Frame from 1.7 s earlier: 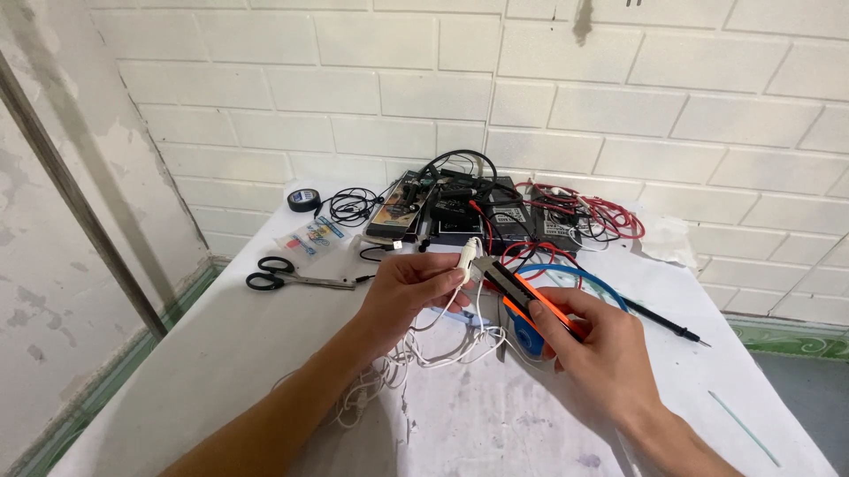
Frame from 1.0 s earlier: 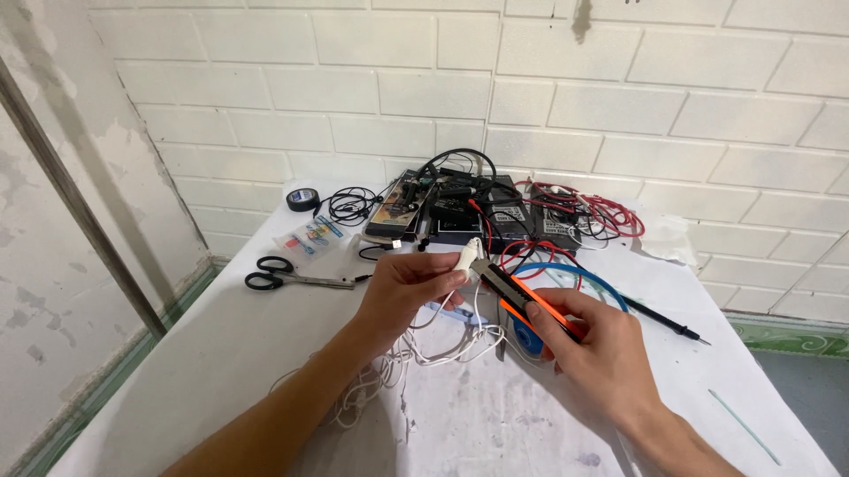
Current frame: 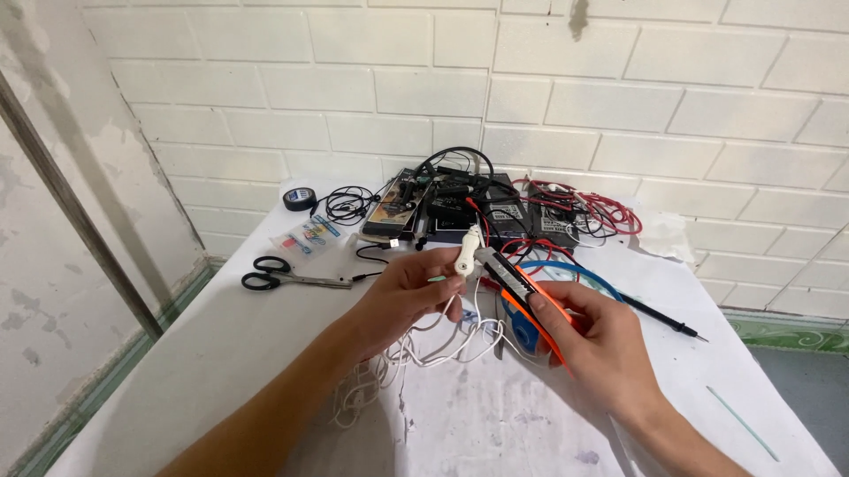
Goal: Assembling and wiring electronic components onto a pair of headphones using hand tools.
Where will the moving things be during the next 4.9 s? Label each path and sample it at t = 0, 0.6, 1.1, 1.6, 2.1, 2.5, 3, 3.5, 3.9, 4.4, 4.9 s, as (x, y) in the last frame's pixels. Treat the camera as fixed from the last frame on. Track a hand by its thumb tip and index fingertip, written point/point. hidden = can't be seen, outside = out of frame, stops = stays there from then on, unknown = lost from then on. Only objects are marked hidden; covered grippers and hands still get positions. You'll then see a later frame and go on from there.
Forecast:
orange and black utility knife: (524, 297) (525, 310) (518, 319) (526, 314) (520, 324) (515, 326) (514, 333) (520, 338) (524, 321) (666, 260) (649, 306)
white headphone cable with inline volume control: (468, 252) (470, 249) (466, 253) (470, 253) (465, 261) (461, 261) (461, 262) (460, 260) (426, 226) (484, 342) (487, 326)
left hand: (460, 284)/(478, 271) (456, 270)/(458, 297) (454, 282)/(447, 304) (457, 277)/(475, 298) (448, 252)/(427, 311) (445, 255)/(440, 308) (443, 255)/(421, 303) (444, 257)/(423, 303) (405, 229)/(430, 263) (475, 325)/(463, 377) (472, 313)/(450, 364)
right hand: (533, 299)/(520, 297) (534, 298)/(518, 302) (528, 306)/(505, 306) (528, 303)/(511, 307) (517, 310)/(498, 312) (518, 310)/(497, 310) (520, 311)/(500, 325) (517, 313)/(502, 330) (521, 330)/(503, 309) (664, 284)/(664, 251) (549, 309)/(559, 272)

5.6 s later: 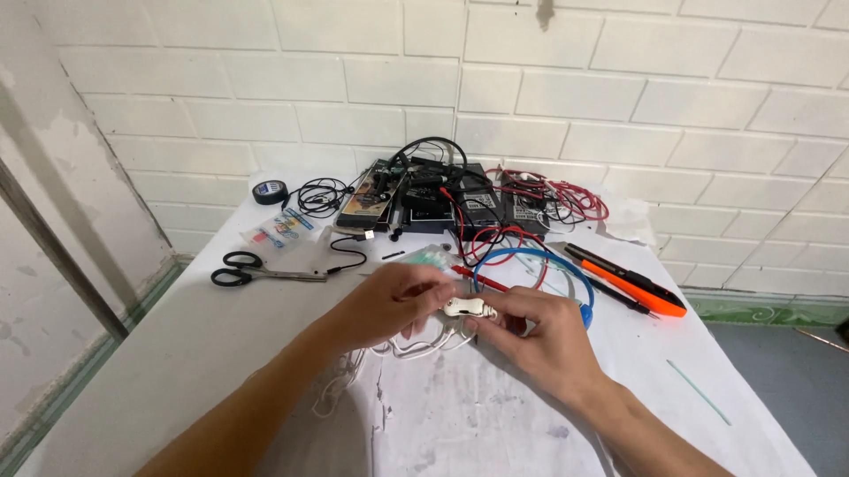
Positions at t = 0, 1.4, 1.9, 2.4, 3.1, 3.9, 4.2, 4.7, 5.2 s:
white headphone cable with inline volume control: (464, 307) (450, 361) (449, 372) (454, 399) (461, 340) (454, 337) (450, 342) (438, 350) (436, 354)
white plastic casing cover: hidden (432, 336) (440, 333) (425, 391) (418, 387) stops
left hand: (456, 292)/(455, 313) (422, 343)/(429, 347) (429, 336)/(433, 344) (425, 392)/(424, 389) (454, 358)/(461, 363) (453, 336)/(448, 358) (454, 334)/(419, 368) (454, 338)/(426, 378) (455, 342)/(423, 379)
right hand: (467, 324)/(466, 307) (454, 381)/(460, 364) (454, 386)/(451, 367) (458, 412)/(456, 401) (459, 355)/(446, 331) (459, 340)/(461, 341) (459, 348)/(463, 346) (455, 354)/(468, 365) (452, 362)/(449, 364)

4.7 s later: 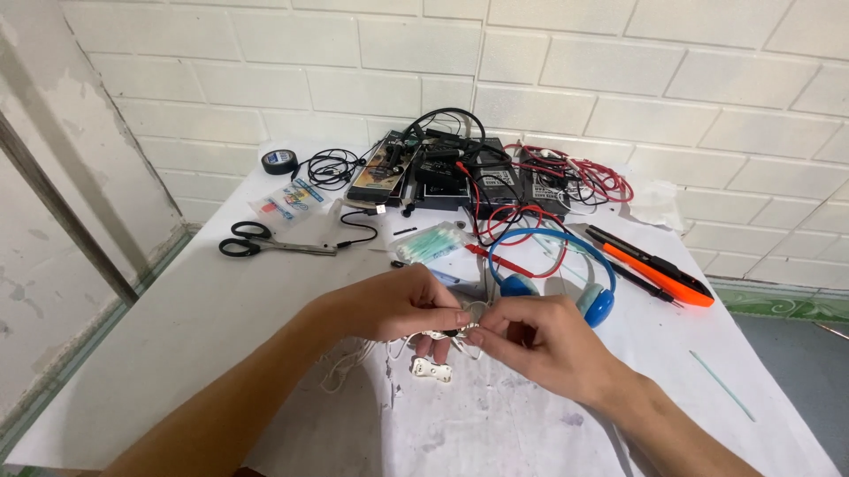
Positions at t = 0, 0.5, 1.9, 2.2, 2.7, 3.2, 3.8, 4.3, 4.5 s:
white headphone cable with inline volume control: (454, 333) (451, 337) (463, 315) (464, 307) (472, 300) (475, 297) (472, 300) (466, 258) (476, 266)
left hand: (471, 321)/(440, 362) (472, 326)/(437, 362) (476, 298)/(445, 342) (473, 292)/(444, 337) (471, 290)/(452, 314) (473, 291)/(477, 317) (478, 284)/(480, 323) (468, 240)/(460, 273) (479, 264)/(495, 274)
right hand: (470, 337)/(483, 350) (468, 346)/(465, 348) (491, 322)/(495, 338) (497, 305)/(502, 328) (492, 314)/(508, 336) (493, 309)/(506, 332) (503, 295)/(510, 326) (457, 327)/(441, 322) (479, 294)/(477, 349)

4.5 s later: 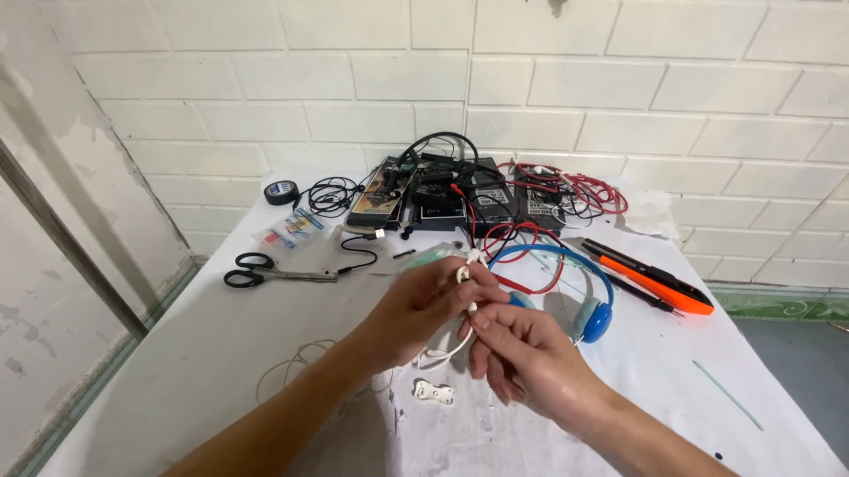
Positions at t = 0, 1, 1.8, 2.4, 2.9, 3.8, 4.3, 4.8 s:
white headphone cable with inline volume control: (468, 286) (469, 299) (477, 293) (474, 309) (475, 323) (480, 327) (483, 334) (482, 336)
white plastic casing base: hidden (460, 290) (452, 284) (459, 285) (469, 304) (478, 308) (479, 312) (480, 315)
left hand: (469, 285)/(487, 294) (472, 320)/(488, 297) (465, 301)/(469, 299) (465, 292)/(473, 317) (476, 309)/(476, 336) (485, 313)/(468, 344) (489, 321)/(474, 350) (488, 327)/(483, 353)
right hand: (474, 313)/(474, 368) (498, 307)/(512, 339) (501, 306)/(518, 334) (481, 324)/(476, 293) (485, 333)/(478, 324) (488, 335)/(487, 321) (488, 337)/(482, 327) (486, 340)/(485, 331)

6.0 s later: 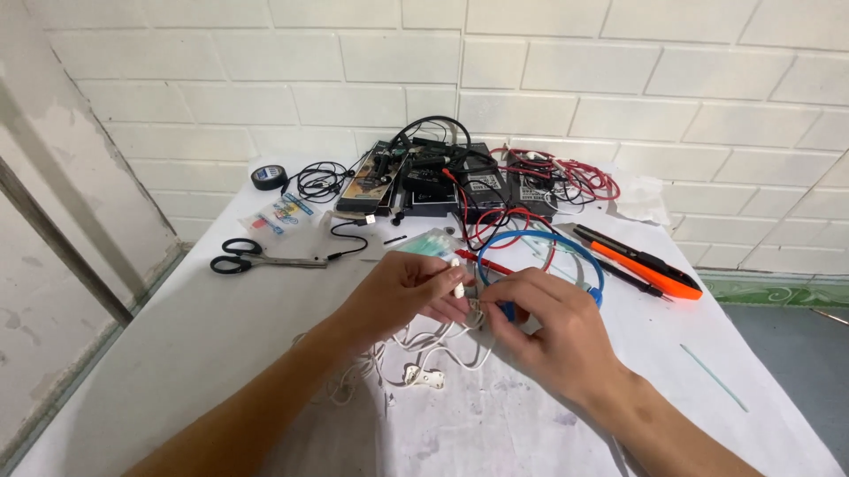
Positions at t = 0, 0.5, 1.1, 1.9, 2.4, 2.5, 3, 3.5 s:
white headphone cable with inline volume control: (475, 310) (479, 325) (470, 316) (475, 322) (473, 303) (476, 298) (465, 347) (408, 326)
white plastic casing base: (458, 278) (444, 278) (428, 297) (409, 320) (409, 312) (411, 309) hidden hidden
left hand: (465, 273)/(474, 287) (446, 286)/(447, 296) (421, 293)/(432, 320) (408, 359)/(414, 348) (449, 356)/(410, 341) (451, 356)/(416, 331) (377, 339)/(397, 327) (363, 269)/(367, 252)
right hand: (488, 307)/(486, 304) (474, 333)/(469, 329) (511, 290)/(486, 277) (480, 344)/(493, 336) (487, 308)/(486, 298) (490, 301)/(492, 294) (468, 360)/(485, 353) (436, 380)/(422, 360)

